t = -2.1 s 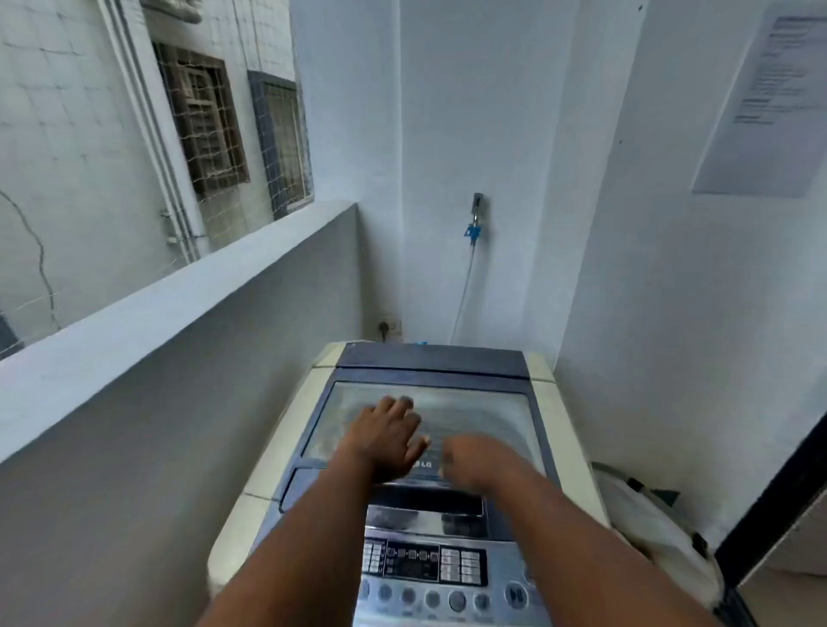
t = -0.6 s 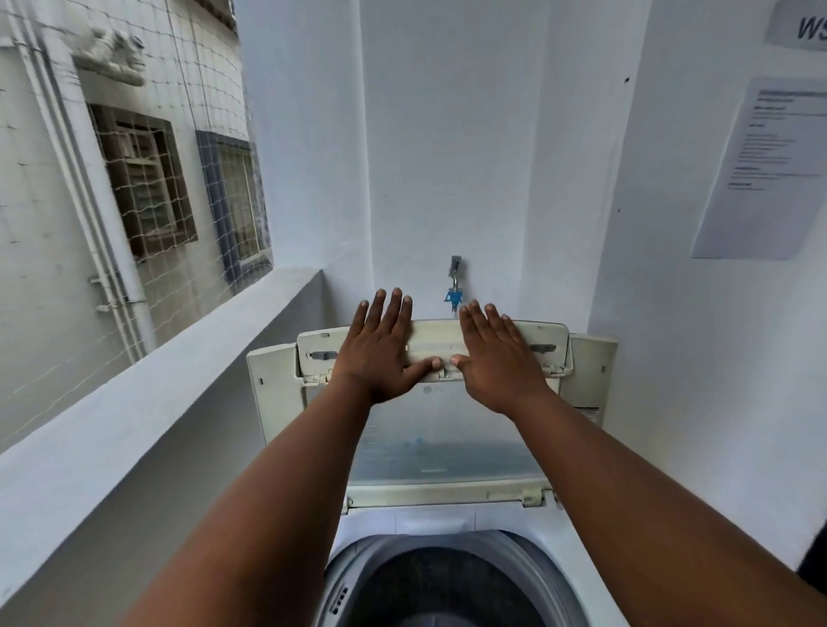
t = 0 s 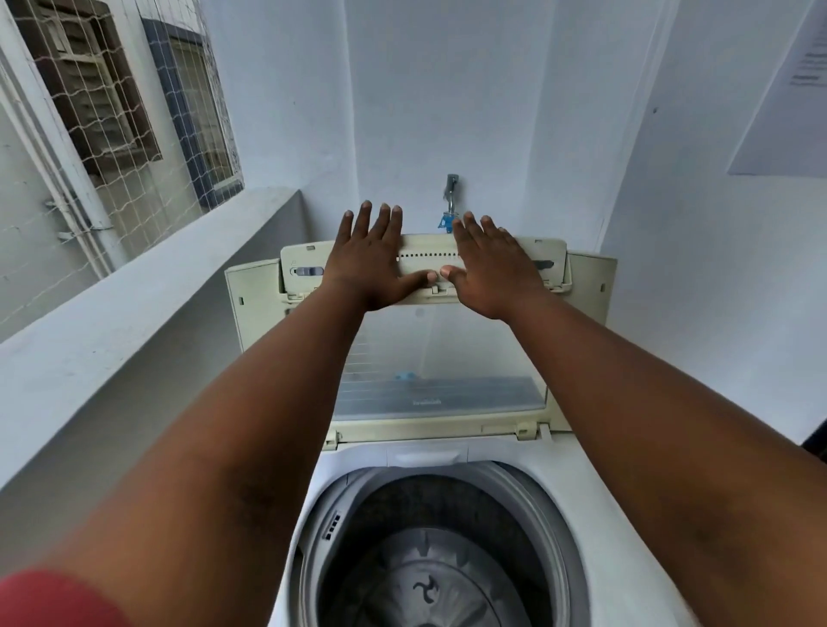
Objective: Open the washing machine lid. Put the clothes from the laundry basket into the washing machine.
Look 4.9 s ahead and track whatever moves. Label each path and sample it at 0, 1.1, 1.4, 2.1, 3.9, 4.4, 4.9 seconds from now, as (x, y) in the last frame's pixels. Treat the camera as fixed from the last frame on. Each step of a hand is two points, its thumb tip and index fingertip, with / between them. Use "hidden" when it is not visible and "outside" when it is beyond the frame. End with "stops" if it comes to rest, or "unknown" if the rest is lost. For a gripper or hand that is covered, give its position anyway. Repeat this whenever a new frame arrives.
washing machine lid: (424, 343) (444, 346) stops
white garment: hidden (631, 576) (631, 576) (631, 576) (685, 426) (752, 350) (548, 478)
left hand: (435, 273)/(395, 205) (794, 527)/(696, 436) (814, 533)/(721, 458) (644, 557)/(619, 513) (692, 381)/(704, 384) (665, 374)/(672, 389) (448, 502)/(479, 513)
right hand: (446, 265)/(460, 219) (756, 514)/(736, 441) (819, 523)/(803, 464) (695, 538)/(675, 509) (670, 495)/(659, 482) (761, 292)/(695, 305) (544, 468)/(528, 433)

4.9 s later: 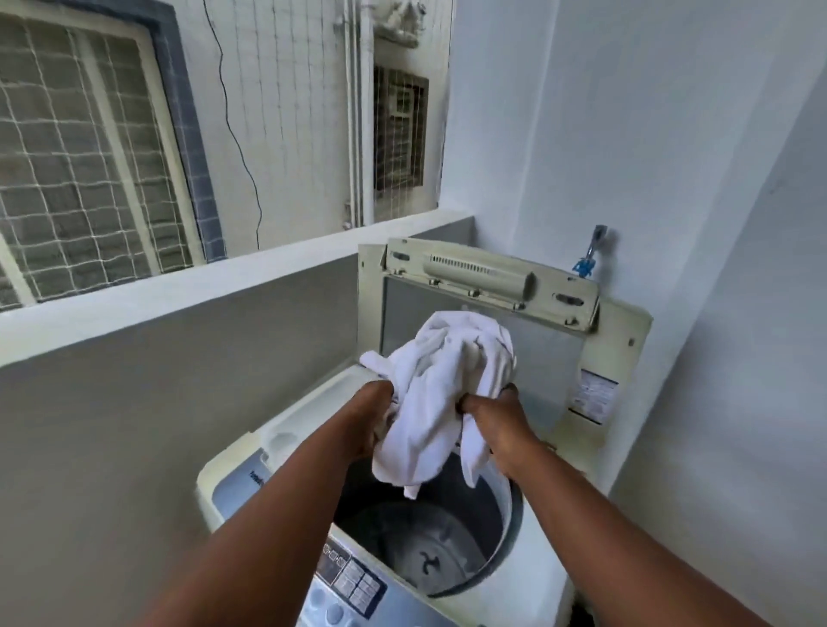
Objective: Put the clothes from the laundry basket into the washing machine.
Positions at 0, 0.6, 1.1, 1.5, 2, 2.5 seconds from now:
white garment: (439, 394) (407, 483) (425, 563) (425, 563) hidden hidden
left hand: (393, 394)/(402, 403) (390, 487)/(394, 492) (395, 531)/(388, 500) (475, 497)/(456, 448) (669, 544)/(631, 461) (781, 626)/(714, 542)
right hand: (455, 403)/(473, 393) (410, 468)/(420, 465) (417, 530)/(430, 507) (472, 510)/(481, 462) (726, 584)/(727, 514) outside

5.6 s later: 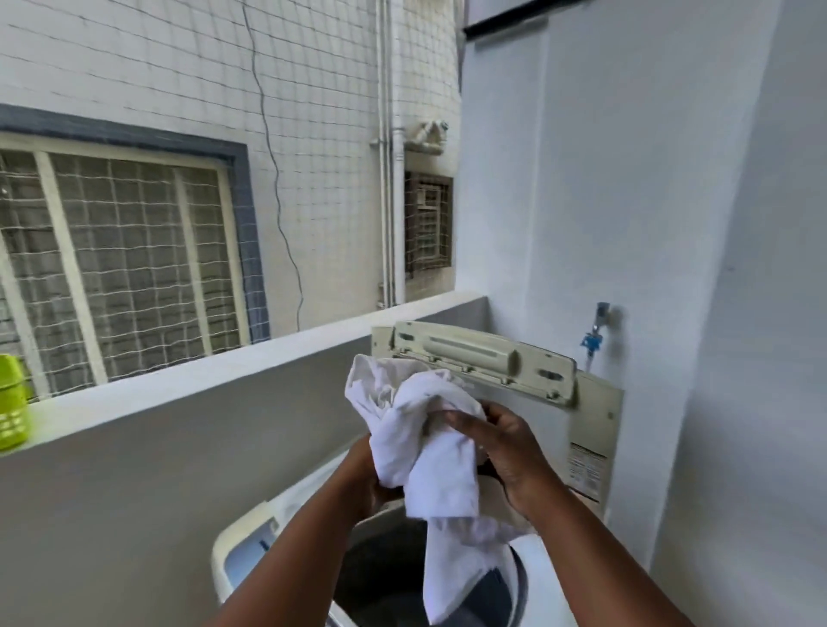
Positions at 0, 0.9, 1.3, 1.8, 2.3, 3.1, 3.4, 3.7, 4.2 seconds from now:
white garment: (433, 465) outside (424, 613) hidden hidden hidden hidden hidden hidden
left hand: (406, 439)/(408, 439) (401, 595)/(386, 581) (467, 548)/(463, 528) outside outside outside outside outside outside
right hand: (441, 421)/(446, 412) outside/(440, 615) (489, 580)/(504, 554) outside outside outside outside outside outside

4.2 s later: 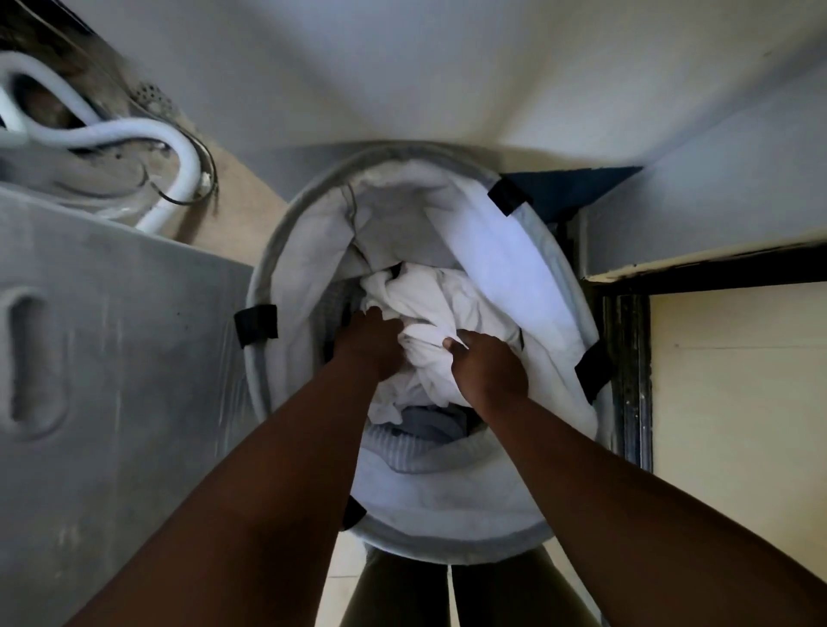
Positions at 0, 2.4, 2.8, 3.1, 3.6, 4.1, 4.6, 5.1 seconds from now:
white garment: (426, 334) hidden outside outside outside outside stops

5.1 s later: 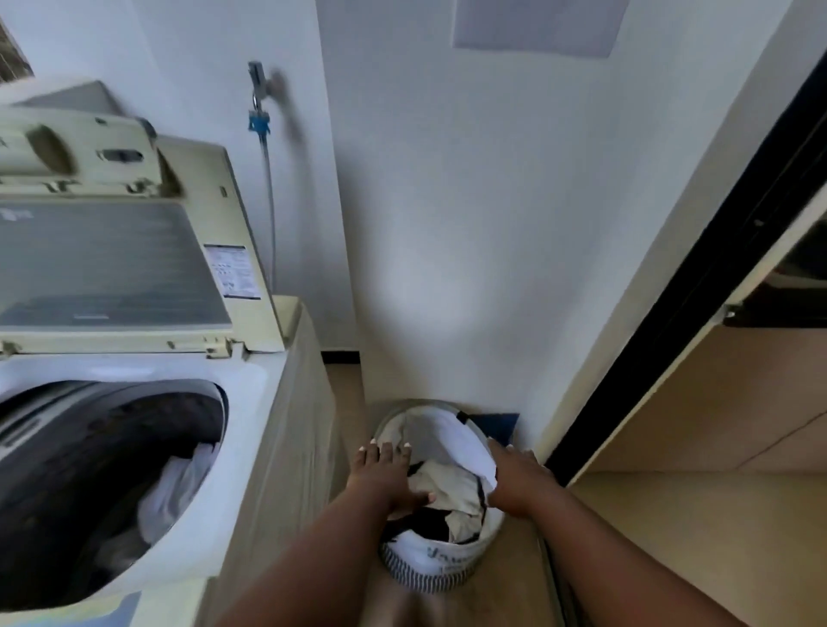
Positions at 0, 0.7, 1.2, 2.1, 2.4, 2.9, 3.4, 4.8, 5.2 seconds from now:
cream and white garment: (448, 494) (448, 494) (448, 494) (439, 464) (431, 428) (263, 404) outside (126, 498) (144, 497)
left hand: (432, 490)/(404, 436) (442, 474)/(422, 448) (446, 515)/(439, 473) (418, 461)/(416, 459) (397, 424)/(399, 420) (186, 322)/(214, 305) outside (90, 507)/(88, 469) (98, 452)/(89, 383)
right hand: (484, 498)/(484, 434) (466, 483)/(467, 459) (455, 519)/(455, 484) (467, 467)/(464, 466) (462, 425)/(455, 421) (319, 350)/(285, 341) outside (154, 512)/(166, 494) (156, 460)/(174, 407)

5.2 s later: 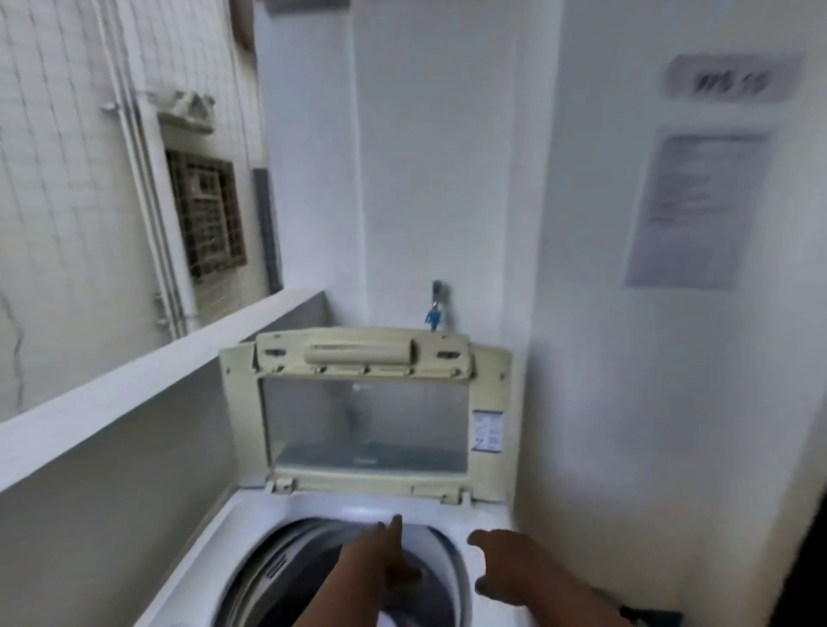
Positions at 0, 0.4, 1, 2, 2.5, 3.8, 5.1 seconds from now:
navy and blue clothes: outside outside outside outside outside (762, 483) (321, 548)
left hand: (424, 571)/(394, 511) (620, 613)/(563, 538) outside/(615, 605) outside outside (661, 467)/(657, 449) (331, 585)/(334, 587)
right hand: (478, 581)/(467, 537) (699, 625)/(654, 558) outside outside outside (715, 492)/(717, 481) (372, 563)/(372, 549)

